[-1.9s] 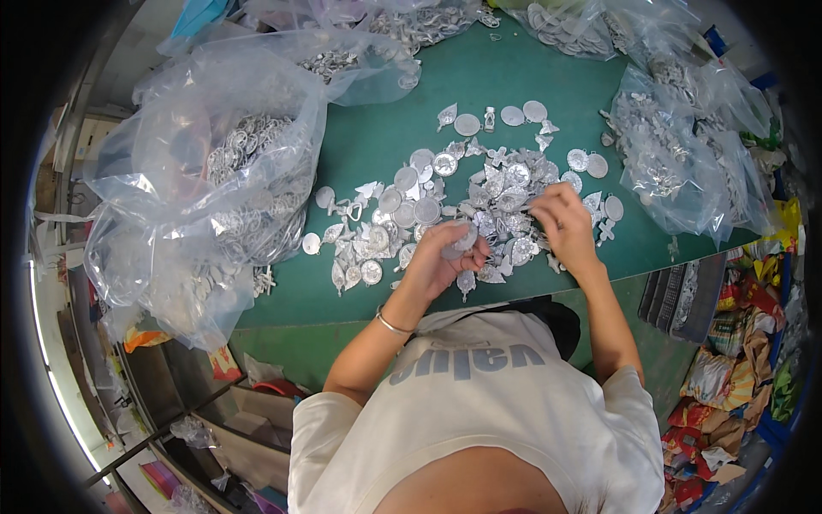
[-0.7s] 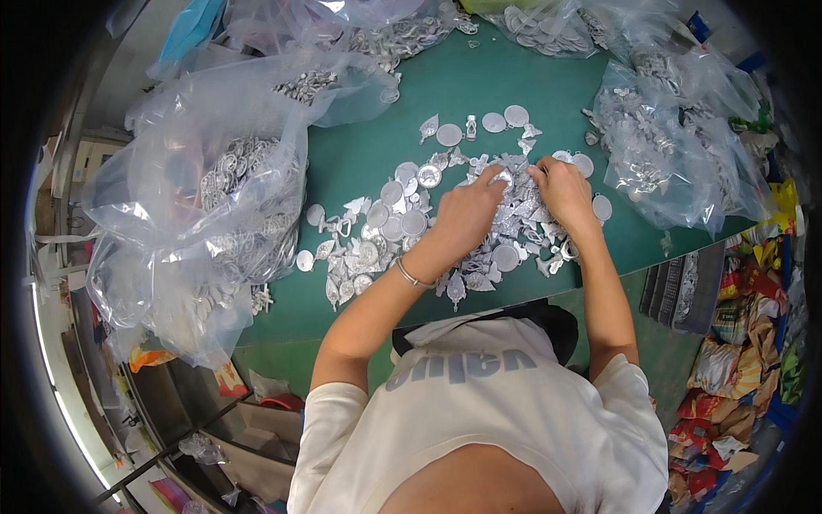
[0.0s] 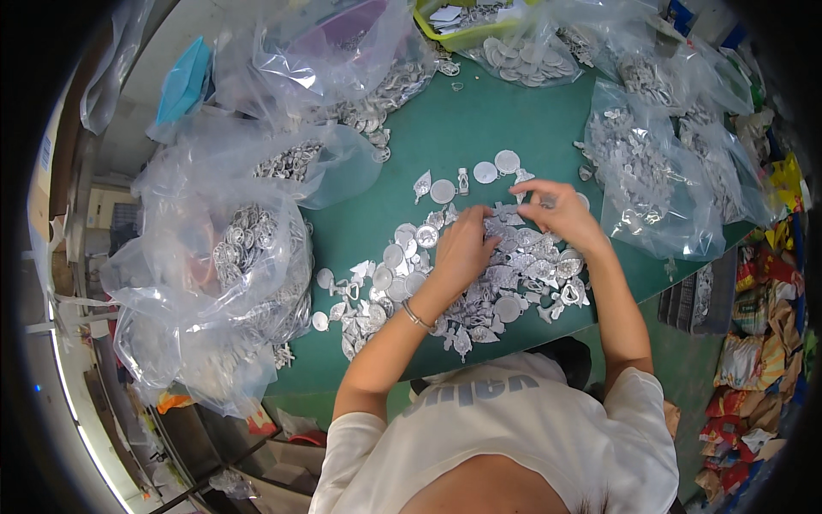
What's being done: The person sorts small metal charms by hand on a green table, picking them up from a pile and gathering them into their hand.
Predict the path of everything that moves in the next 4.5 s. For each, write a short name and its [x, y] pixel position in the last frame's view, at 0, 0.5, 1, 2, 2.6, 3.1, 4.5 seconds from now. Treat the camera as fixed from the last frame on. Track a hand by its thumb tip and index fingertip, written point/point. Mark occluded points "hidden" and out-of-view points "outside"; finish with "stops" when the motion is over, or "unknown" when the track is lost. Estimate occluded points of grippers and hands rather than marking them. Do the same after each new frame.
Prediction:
stack of round metal charms: hidden [455, 264] [464, 287] hidden hidden [446, 243] [504, 325]
handful of leaf-shaped metal charms: hidden hidden hidden [571, 213] [542, 189] hidden hidden
left hand: [496, 239]/[489, 222] [452, 251]/[460, 237] [460, 278]/[472, 254] [453, 232]/[456, 218] [451, 193]/[438, 184] [453, 232]/[455, 226] [501, 298]/[512, 305]
right hand: [526, 211]/[520, 197] [559, 252]/[560, 254] [665, 193]/[660, 193] [568, 187]/[559, 181] [527, 159]/[517, 158] [575, 232]/[570, 214] [591, 259]/[599, 233]

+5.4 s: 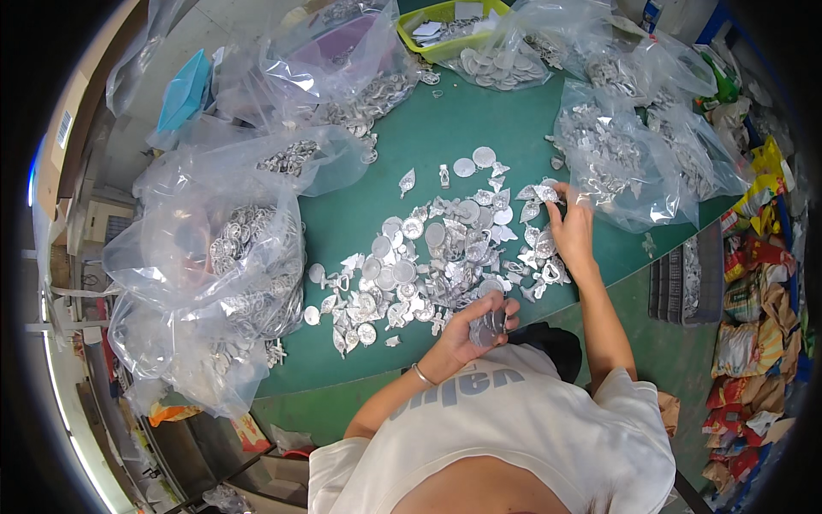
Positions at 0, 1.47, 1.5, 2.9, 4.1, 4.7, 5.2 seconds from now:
handful of leaf-shaped metal charms: [552, 199] hidden hidden [545, 222] [514, 220] [480, 257] [500, 238]
right hand: [545, 208]/[554, 194] [491, 269]/[481, 247] [492, 268]/[482, 246] [548, 195]/[550, 210] [492, 239]/[493, 225] [477, 273]/[473, 251] [486, 241]/[478, 230]

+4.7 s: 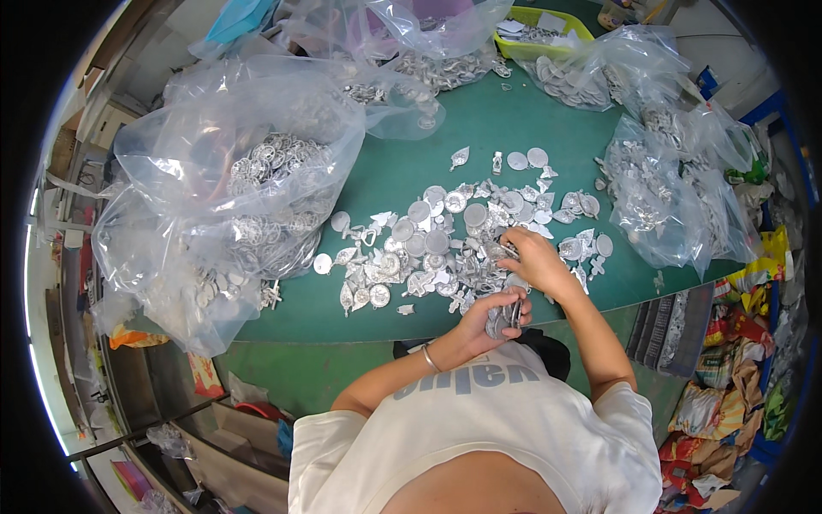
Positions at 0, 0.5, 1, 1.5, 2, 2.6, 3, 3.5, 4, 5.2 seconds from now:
handful of leaf-shaped metal charms: [510, 249] [539, 235] [502, 219] [494, 199] [503, 191] [482, 207] [468, 212] [524, 208] [531, 212] [730, 217]
right hand: [503, 263]/[505, 242] [527, 233]/[519, 222] [485, 224]/[498, 214] [485, 210]/[493, 188] [501, 200]/[501, 181] [477, 222]/[493, 200] [475, 227]/[482, 214] [532, 181]/[519, 180] [538, 194]/[528, 176] [749, 213]/[738, 206]

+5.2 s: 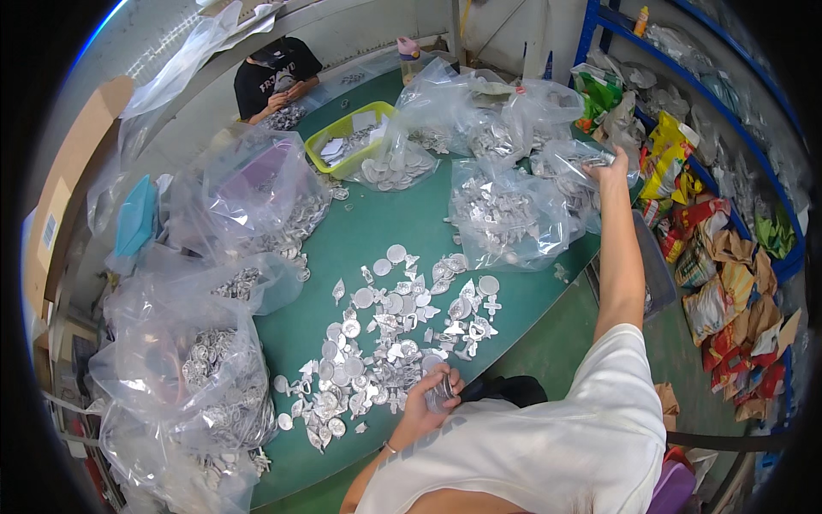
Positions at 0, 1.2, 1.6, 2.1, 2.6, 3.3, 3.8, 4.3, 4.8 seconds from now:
stack of round metal charms: [439, 392] [426, 427] [424, 430] [417, 430] [418, 431] [433, 440] [431, 445] stops
handful of leaf-shaped metal charms: hidden [425, 310] [450, 293] [430, 281] [430, 323] [430, 384] [434, 373] [432, 376] [430, 378]
left hand: [439, 375]/[443, 372] [425, 404]/[432, 413] [421, 410]/[429, 417] [410, 410]/[422, 415] [411, 411]/[422, 416] [438, 420]/[445, 423] [438, 431]/[447, 436] [444, 431]/[452, 435] [445, 432]/[454, 435]
right hand: [612, 141]/[600, 144] [422, 320]/[425, 310] [448, 283]/[449, 282] [424, 287]/[423, 270] [441, 274]/[431, 286] [430, 394]/[436, 376] [424, 366]/[426, 369] [422, 406]/[412, 384] [421, 379]/[416, 375]

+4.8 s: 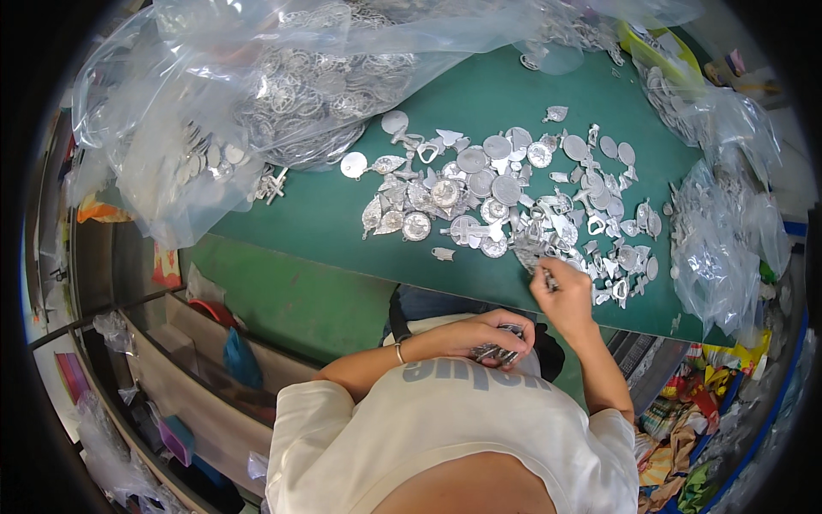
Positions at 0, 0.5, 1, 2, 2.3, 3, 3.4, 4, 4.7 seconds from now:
stack of round metal charms: [496, 351] [496, 348] [489, 345] [483, 340] [481, 340] [480, 338] [482, 337] [479, 329] [512, 334]
handful of leaf-shaped metal charms: [548, 279] [558, 245] [474, 191] [457, 185] [528, 178] [494, 153] [540, 175] [611, 239] [740, 303]
left hand: [526, 348]/[521, 356] [526, 343]/[521, 350] [517, 337]/[515, 343] [512, 332]/[510, 340] [512, 331]/[509, 338] [510, 327]/[508, 335] [510, 330]/[510, 337] [497, 319]/[496, 329] [530, 320]/[523, 328]
right hand: [539, 270]/[540, 262] [572, 215]/[554, 213] [482, 198]/[478, 182] [448, 196]/[460, 190] [523, 137]/[507, 127] [470, 154]/[475, 160] [561, 129]/[522, 140] [638, 205]/[605, 203] [756, 306]/[755, 298]

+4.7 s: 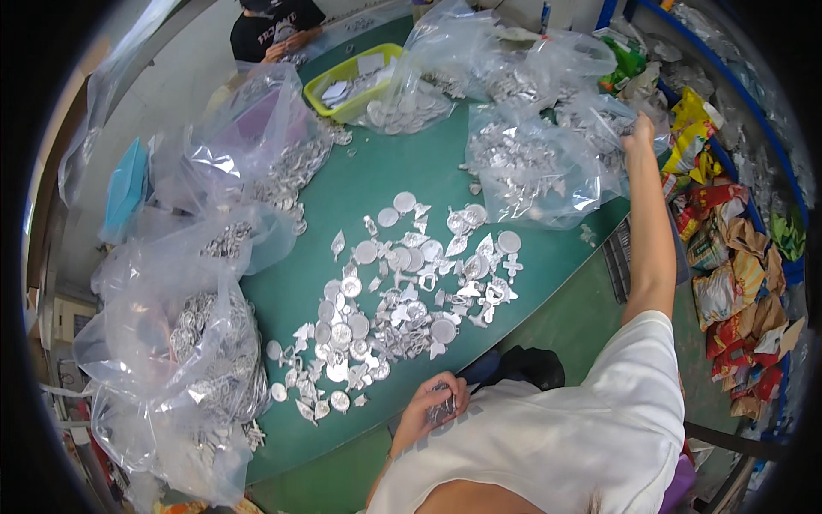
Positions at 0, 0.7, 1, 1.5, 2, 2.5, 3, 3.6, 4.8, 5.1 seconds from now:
stack of round metal charms: [443, 407] [442, 403] [444, 404] [447, 405] [447, 405] [442, 405] [431, 409] [426, 416] [419, 415] [417, 415]
small bunch of metal charms: hidden hidden [493, 249] [480, 266] [487, 248] [421, 327] [402, 347] [378, 362] hidden hidden
left hand: [444, 389]/[452, 395] [444, 383]/[449, 389] [448, 384]/[455, 388] [450, 385]/[457, 389] [450, 386]/[457, 390] [445, 383]/[451, 386] [431, 388]/[441, 392] [425, 395]/[436, 397] [418, 396]/[427, 399] [416, 399]/[425, 402]
right hand: [638, 108]/[631, 105] [501, 254]/[488, 239] [496, 256]/[490, 240] [479, 276]/[481, 265] [490, 241]/[480, 232] [418, 335]/[407, 326] [408, 354]/[397, 340] [378, 368]/[375, 358] [582, 188]/[589, 195] [594, 151]/[599, 151]

